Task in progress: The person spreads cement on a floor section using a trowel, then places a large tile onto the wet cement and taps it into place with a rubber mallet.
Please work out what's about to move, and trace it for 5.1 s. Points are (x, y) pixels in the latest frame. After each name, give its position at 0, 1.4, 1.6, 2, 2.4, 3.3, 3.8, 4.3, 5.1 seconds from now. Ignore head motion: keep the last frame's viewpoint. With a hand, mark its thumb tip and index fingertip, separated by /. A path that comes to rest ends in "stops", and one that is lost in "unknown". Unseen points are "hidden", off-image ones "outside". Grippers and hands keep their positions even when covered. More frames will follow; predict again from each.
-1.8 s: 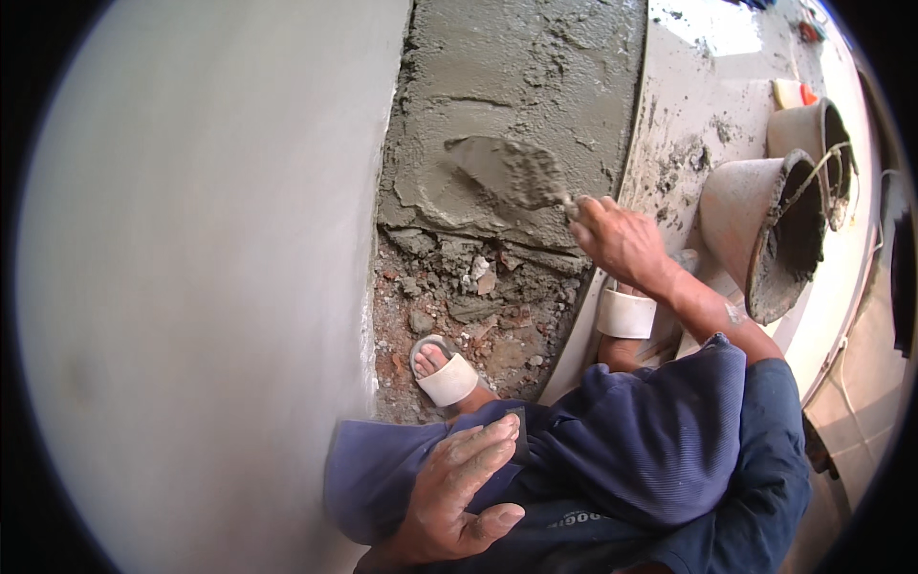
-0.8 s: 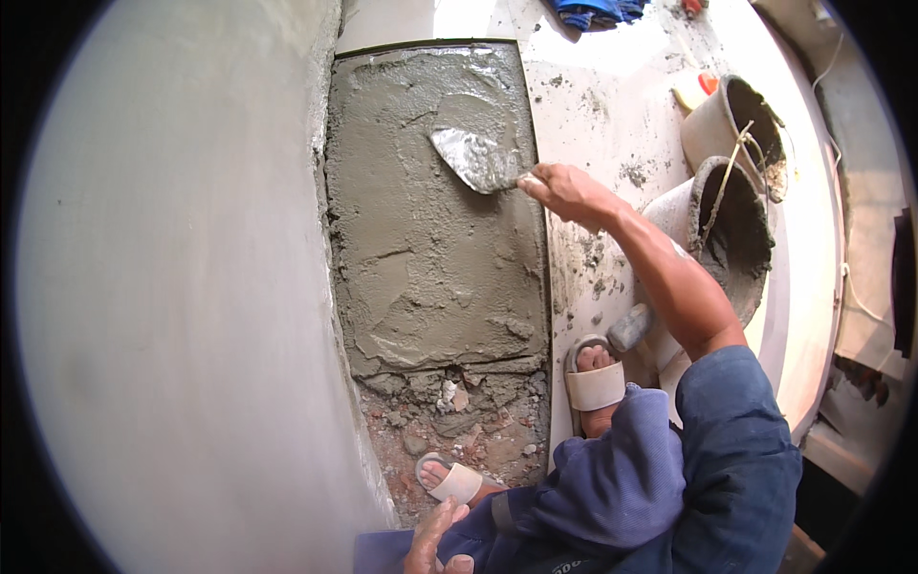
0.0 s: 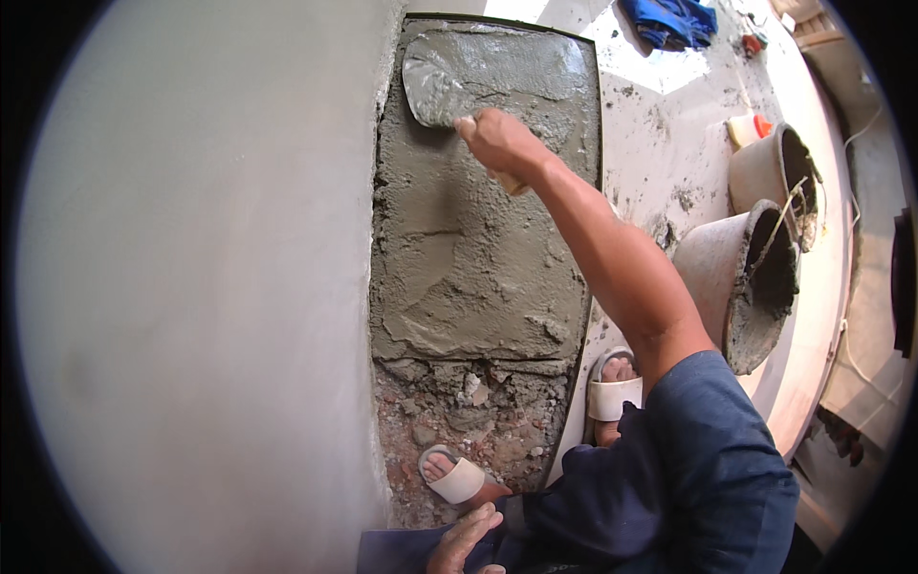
steel trowel with wooden handle: (448, 106) (438, 200) (441, 136) (446, 319) (441, 344) (549, 290) (561, 132) (494, 226) (475, 177)
left hand: (503, 572)/(483, 516) outside/(505, 540) outside/(516, 550) outside outside outside outside/(546, 571) outside/(531, 566) outside/(528, 558)
right hand: (462, 126)/(481, 148) (463, 199)/(475, 202) (466, 174)/(478, 180) (480, 334)/(485, 322) (471, 378)/(474, 359) (598, 313)/(608, 299) (589, 155)/(591, 171) (540, 247)/(558, 239) (531, 252)/(542, 240)

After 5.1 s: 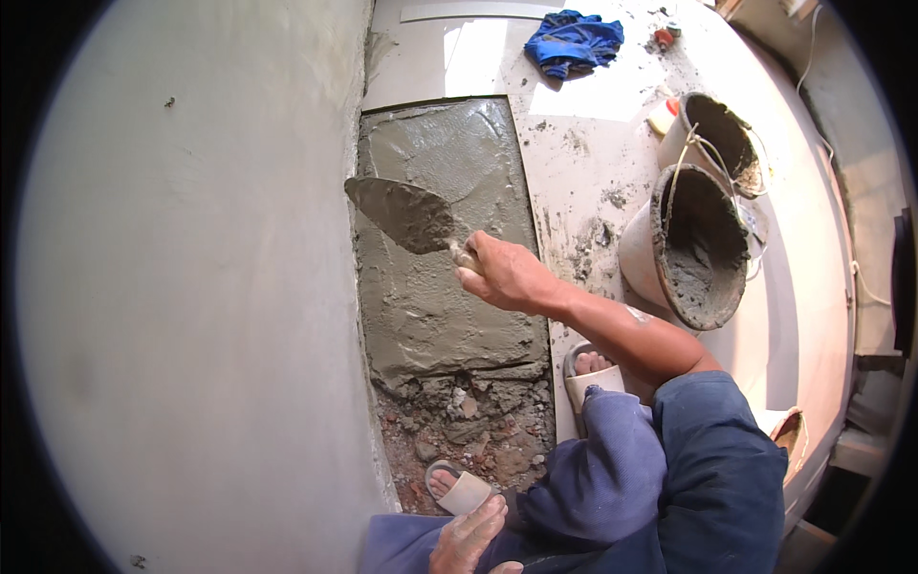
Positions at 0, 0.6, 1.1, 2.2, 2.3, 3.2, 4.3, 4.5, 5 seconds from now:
steel trowel with wooden handle: (423, 224) (507, 290) (731, 255) (722, 275) stops
large beige floor tile: hidden (731, 358) (731, 358) (731, 358) (731, 358) (719, 365) (847, 309) (857, 259) (814, 110)
left hand: (513, 566)/(492, 514) (539, 561)/(512, 518) (562, 566)/(550, 514) (547, 364)/(522, 348) (549, 359)/(523, 346) (653, 372)/(641, 356) (756, 340)/(731, 317) (723, 280)/(682, 295) (624, 285)/(612, 305)
right hand: (465, 264)/(478, 257) (560, 353)/(567, 333) (743, 296)/(754, 292) (693, 419)/(691, 416) (693, 421)/(691, 418) (715, 426)/(709, 438) (796, 390)/(784, 376) (829, 374)/(803, 380) unknown

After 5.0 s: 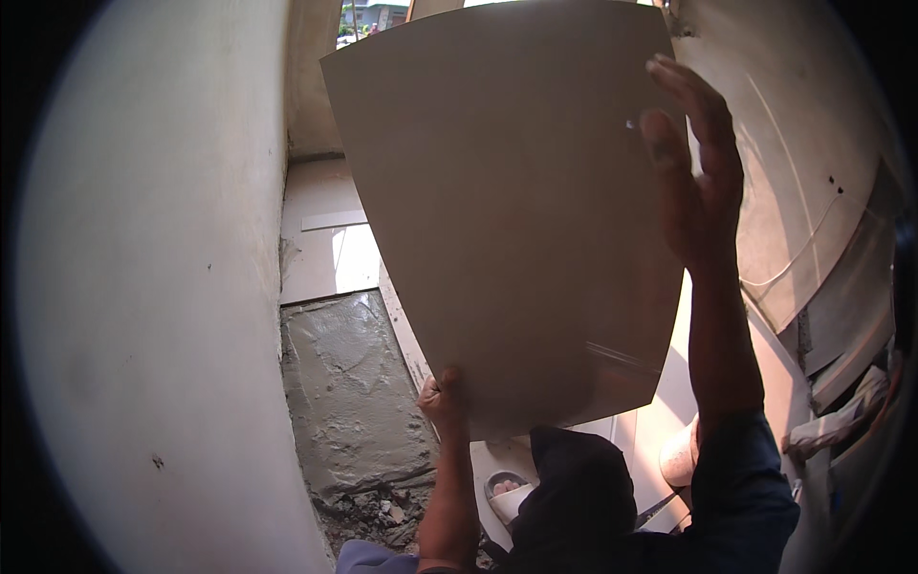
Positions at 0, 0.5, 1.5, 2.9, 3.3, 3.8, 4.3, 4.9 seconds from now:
large beige floor tile: (524, 222) (585, 228) (556, 274) (373, 375) (360, 396) (351, 399) stops
left hand: (446, 368)/(452, 388) (466, 365)/(482, 387) (459, 373)/(480, 391) (329, 475)/(339, 472) (329, 495)/(337, 497) (321, 498)/(332, 501) (321, 501)/(325, 503) (318, 503)/(320, 505)
right hand: (634, 122)/(651, 92) outside (693, 373)/(683, 370) (448, 364)/(448, 379) (430, 383)/(435, 404) (418, 387)/(424, 409) (415, 388)/(420, 408) (409, 388)/(426, 402)

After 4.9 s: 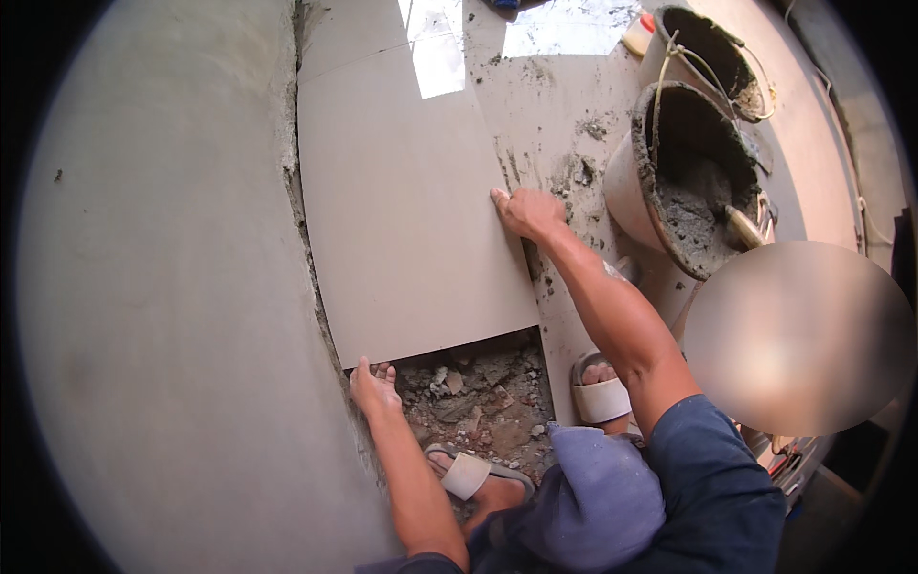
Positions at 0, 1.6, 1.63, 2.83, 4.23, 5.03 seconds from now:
gray rubber mallet: (625, 271) (483, 213) (477, 215) (434, 185) (467, 200) (453, 295)
left hand: (359, 358)/(362, 357) (433, 299)/(365, 278) (433, 299)/(365, 278) unknown
right hand: (495, 192)/(518, 211) (561, 278)/(562, 256) (546, 268)/(549, 251) (487, 227)/(493, 212) (508, 263)/(527, 262) (484, 352)/(501, 347)

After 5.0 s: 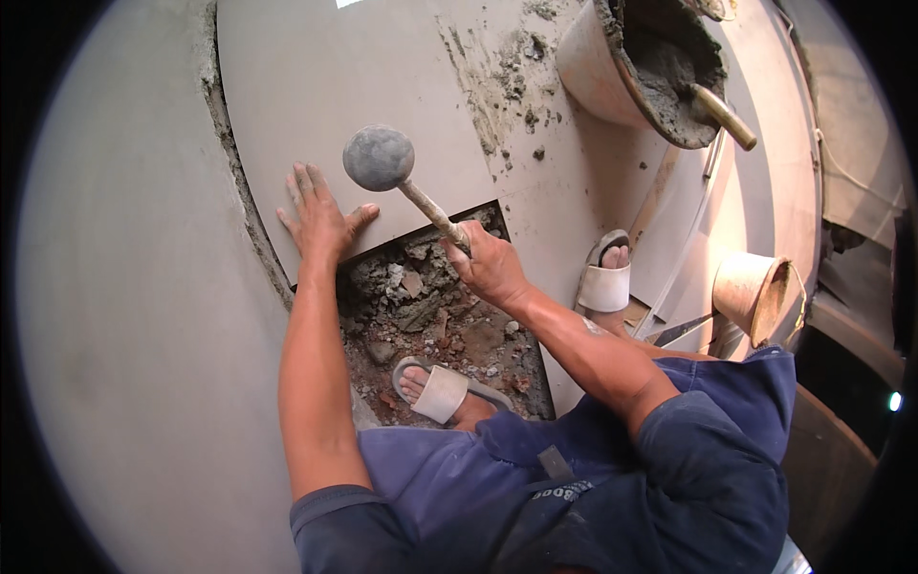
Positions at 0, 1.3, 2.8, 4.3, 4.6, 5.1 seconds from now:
gray rubber mallet: (400, 179) (374, 162) (324, 166) (317, 157) (355, 153) (389, 148)
left hand: (374, 211)/(307, 164) (383, 211)/(293, 203) unknown
right hand: (442, 241)/(460, 235) (420, 220)/(441, 214) (378, 216)/(401, 207) (386, 219)/(410, 213) (419, 213)/(442, 208) (446, 207)/(472, 203)

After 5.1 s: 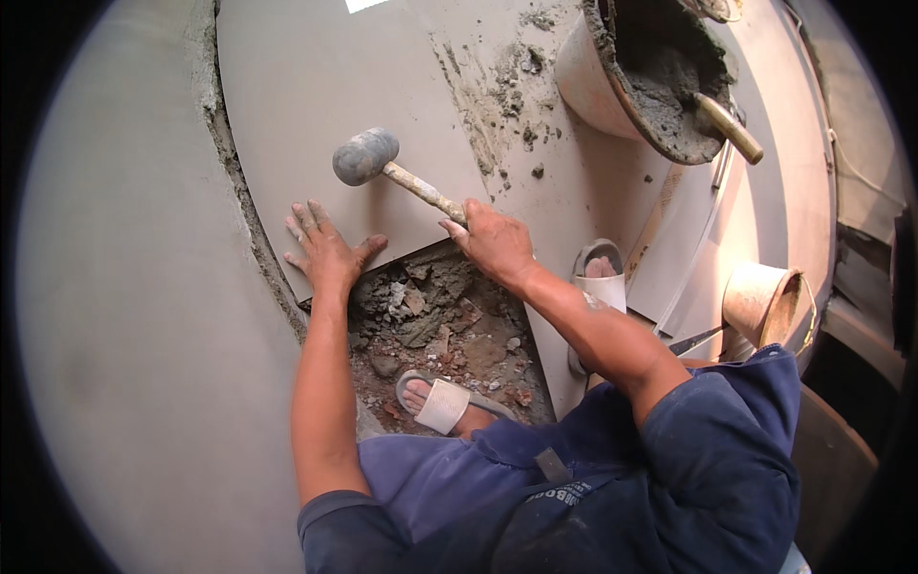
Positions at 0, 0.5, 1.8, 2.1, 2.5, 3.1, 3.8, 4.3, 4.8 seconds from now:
gray rubber mallet: (389, 169) (400, 137) (385, 160) (338, 185) (333, 185) (399, 150) (350, 146) (332, 142) (543, 144)
right hand: (445, 227)/(473, 221) (471, 181)/(496, 171) (443, 198)/(470, 189) (404, 220)/(431, 206) (399, 211)/(430, 199) (473, 178)/(506, 171) (415, 181)/(449, 177) (396, 183)/(430, 181) (632, 203)/(657, 195)

